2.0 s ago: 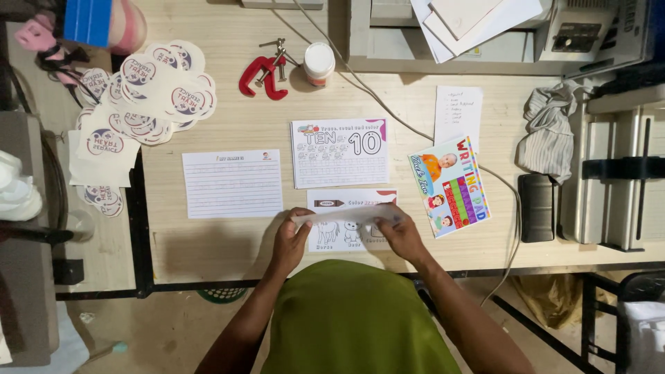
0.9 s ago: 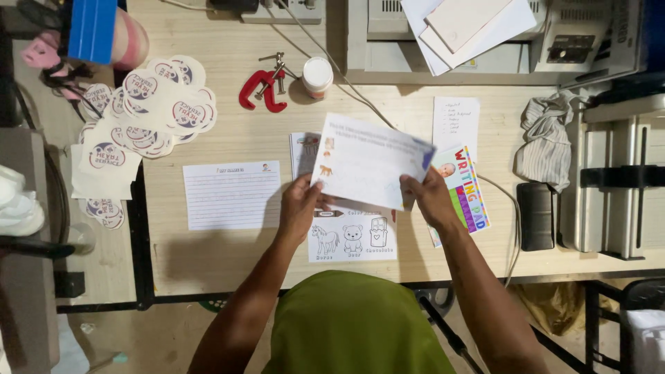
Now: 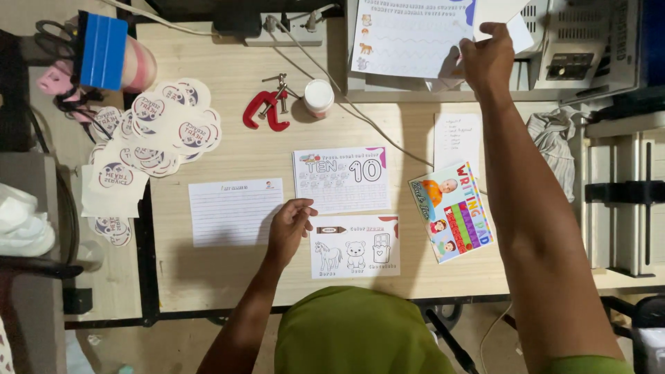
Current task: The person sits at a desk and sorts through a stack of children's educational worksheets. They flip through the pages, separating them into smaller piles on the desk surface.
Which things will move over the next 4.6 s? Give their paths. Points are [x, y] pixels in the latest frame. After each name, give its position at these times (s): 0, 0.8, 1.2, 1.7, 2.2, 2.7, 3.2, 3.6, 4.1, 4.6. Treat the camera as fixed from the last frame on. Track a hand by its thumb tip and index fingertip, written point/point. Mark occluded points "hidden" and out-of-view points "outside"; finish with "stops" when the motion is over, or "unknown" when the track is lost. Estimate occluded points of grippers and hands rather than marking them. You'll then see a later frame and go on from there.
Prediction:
TEN 10 worksheet: [341, 180] [341, 180] [317, 191] [304, 210] [328, 240] [309, 233] [309, 235] [306, 237] [300, 243] [285, 214]
EIGHT 8 worksheet: hidden hidden hidden [332, 176] [332, 176] [338, 178] [340, 179] [355, 174] [414, 192] [405, 236]
left hand: [307, 209]/[312, 204] [320, 227]/[320, 207] [320, 225]/[319, 207] [313, 219]/[305, 200] [294, 224]/[303, 218] [276, 221]/[281, 216] [277, 221]/[283, 216] [273, 223]/[278, 219] [267, 227]/[273, 221] [248, 220]/[249, 204]
right hand: [466, 42]/[484, 26] [370, 163]/[372, 137] [370, 159]/[373, 142] [377, 176]/[373, 170] [393, 202]/[386, 194] [367, 176]/[390, 163] [384, 167]/[390, 168] [398, 164]/[400, 163] [459, 177]/[455, 173] [446, 212]/[442, 210]

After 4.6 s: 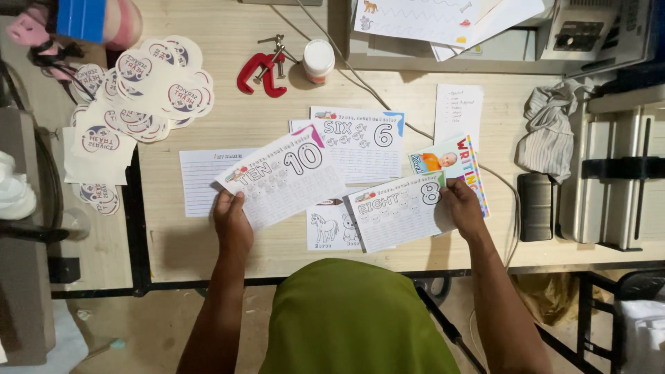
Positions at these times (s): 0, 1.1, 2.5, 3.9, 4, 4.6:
TEN 10 worksheet: [282, 178] [266, 177] [275, 182] [274, 181] [275, 181] [261, 178]
SIX 6 worksheet: [357, 144] [385, 137] [405, 112] stops
FOUR 4 worksheet: [298, 152] [298, 152] [333, 154] [458, 128] [456, 131] [433, 99]
left hand: [241, 193]/[242, 177] [228, 198]/[226, 182] [234, 199]/[236, 186] [235, 198]/[234, 182] [235, 198]/[234, 182] [223, 198]/[221, 182]
right hand: [443, 190]/[439, 188] [425, 144]/[425, 142] [370, 159]/[386, 156] [494, 153]/[494, 152] [493, 155]/[495, 155] [354, 190]/[351, 170]

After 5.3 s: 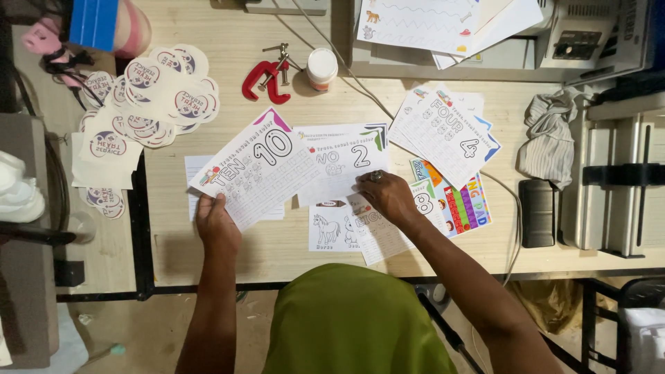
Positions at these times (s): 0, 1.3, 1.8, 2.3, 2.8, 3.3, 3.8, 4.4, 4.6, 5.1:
TWO 2 worksheet: [342, 167] [453, 146] [453, 146] [453, 146] hidden hidden hidden hidden hidden hidden
Y Z letter worksheet: [335, 131] [335, 131] [336, 159] [340, 172] [452, 129] [443, 145] [443, 145] [443, 145] hidden hidden
S T U letter worksheet: hidden hidden hidden [334, 146] [334, 146] [334, 157] [331, 157] [366, 157] [436, 125] [448, 144]
left hand: [222, 195]/[219, 177] [210, 195]/[206, 179] [209, 198]/[206, 181] [212, 197]/[209, 181] [212, 196]/[209, 180] [219, 195]/[216, 177] [215, 198]/[211, 181] [213, 197]/[211, 181] [215, 197]/[213, 182] [222, 195]/[219, 178]
right hand: [361, 188]/[358, 185] [361, 195]/[362, 173] [365, 187]/[359, 181] [365, 186]/[368, 186] [460, 167]/[463, 166] [365, 196]/[366, 178] [344, 193]/[339, 180] [392, 167]/[388, 167] [463, 159]/[466, 160] [392, 180]/[398, 170]

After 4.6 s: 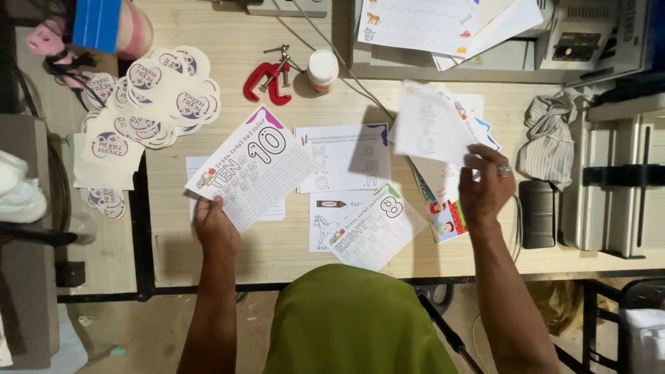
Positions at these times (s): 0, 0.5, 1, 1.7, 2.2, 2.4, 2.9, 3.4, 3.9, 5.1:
TEN 10 worksheet: [250, 168] [254, 166] [253, 168] [247, 166] [264, 163] [264, 162] [241, 161] [236, 162] [238, 163] [246, 163]
S T U letter worksheet: [439, 126] [450, 145] [450, 145] [450, 145] hidden hidden hidden hidden hidden hidden
M N O letter worksheet: [343, 158] [343, 158] [335, 155] [385, 145] [448, 110] stops
G H I letter worksheet: hidden hidden hidden [340, 156] [340, 156] [340, 156] [339, 157] [340, 164] [337, 174] [451, 154]
A B C letter worksheet: hidden hidden hidden hidden hidden hidden hidden hidden [302, 195] [337, 172]
left hand: [217, 196]/[216, 181] [224, 194]/[222, 177] [221, 197]/[219, 180] [215, 195]/[213, 178] [232, 191]/[228, 174] [232, 190]/[229, 172] [211, 193]/[207, 176] [207, 194]/[205, 176] [208, 195]/[204, 177] [214, 195]/[211, 177]
right hand: [465, 160]/[468, 161] [394, 181]/[400, 171] [348, 188]/[343, 177] [426, 160]/[426, 153] [416, 171]/[426, 162] [360, 189]/[360, 173] [349, 192]/[340, 179] [355, 179]/[353, 177] [347, 204]/[349, 197] [379, 192]/[384, 175]

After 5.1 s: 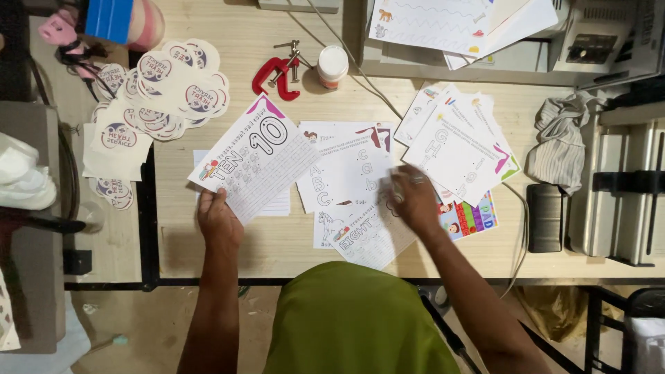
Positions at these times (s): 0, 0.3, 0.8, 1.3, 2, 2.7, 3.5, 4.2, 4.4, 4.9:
TEN 10 worksheet: [253, 159] [250, 161] [246, 152] [248, 141] [258, 139] stops
G H I letter worksheet: [456, 155] [456, 155] [456, 155] [456, 155] [456, 155] [456, 155] [458, 157] [468, 145] [470, 125] [451, 121]
A B C letter worksheet: [344, 171] [343, 173] [352, 168] [414, 136] [357, 172] [347, 181] [336, 169] [332, 170] stops
left hand: [221, 190]/[217, 173] [220, 190]/[218, 172] [216, 188]/[212, 170] [215, 168]/[213, 155] [294, 174]/[320, 164] [305, 191]/[309, 183] [291, 182]/[294, 175] [284, 180]/[289, 173] stops
right hand: [385, 192]/[390, 175] [340, 205]/[335, 184] [371, 179]/[364, 173] [445, 151]/[448, 145] [373, 191]/[354, 185] [369, 214]/[366, 206] [459, 192]/[496, 187] [506, 172]/[508, 166] [504, 161]/[503, 158] [482, 159]/[479, 156]

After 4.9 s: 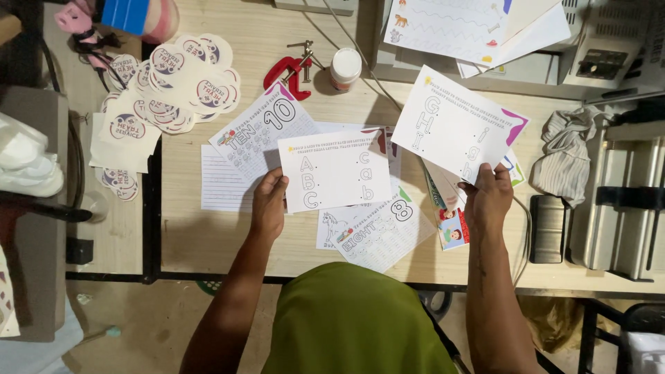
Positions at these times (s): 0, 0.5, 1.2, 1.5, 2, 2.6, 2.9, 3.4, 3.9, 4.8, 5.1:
M N O letter worksheet: [460, 188] [460, 188] [460, 188] [460, 188] [460, 188] [460, 188] [460, 188] [472, 150] [469, 149] [522, 127] [444, 180]
G H I letter worksheet: [459, 126] [461, 129] [455, 130] [455, 130] [455, 131] [446, 135] [410, 167] [408, 183] stops
A B C letter worksheet: [335, 170] [334, 169] [335, 170] [334, 169] [335, 169] [331, 170] [273, 149] [301, 158] [265, 146] [297, 152] [312, 153]
left hand: [286, 178]/[291, 171] [285, 177]/[291, 171] [286, 176]/[293, 170] [286, 176]/[293, 171] [287, 177]/[293, 171] [285, 178]/[288, 169] [235, 172]/[233, 163] [258, 174]/[259, 165] [224, 171]/[224, 160] [254, 172]/[255, 161] [268, 169]/[269, 160]
right hand: [488, 165]/[486, 162] [490, 168]/[486, 165] [484, 166]/[481, 163] [484, 166]/[481, 163] [484, 168]/[482, 165] [472, 170]/[470, 165] [439, 187]/[436, 183] [478, 171]/[508, 166] [483, 166]/[520, 155] [556, 161]/[556, 162] [492, 185]/[491, 177]

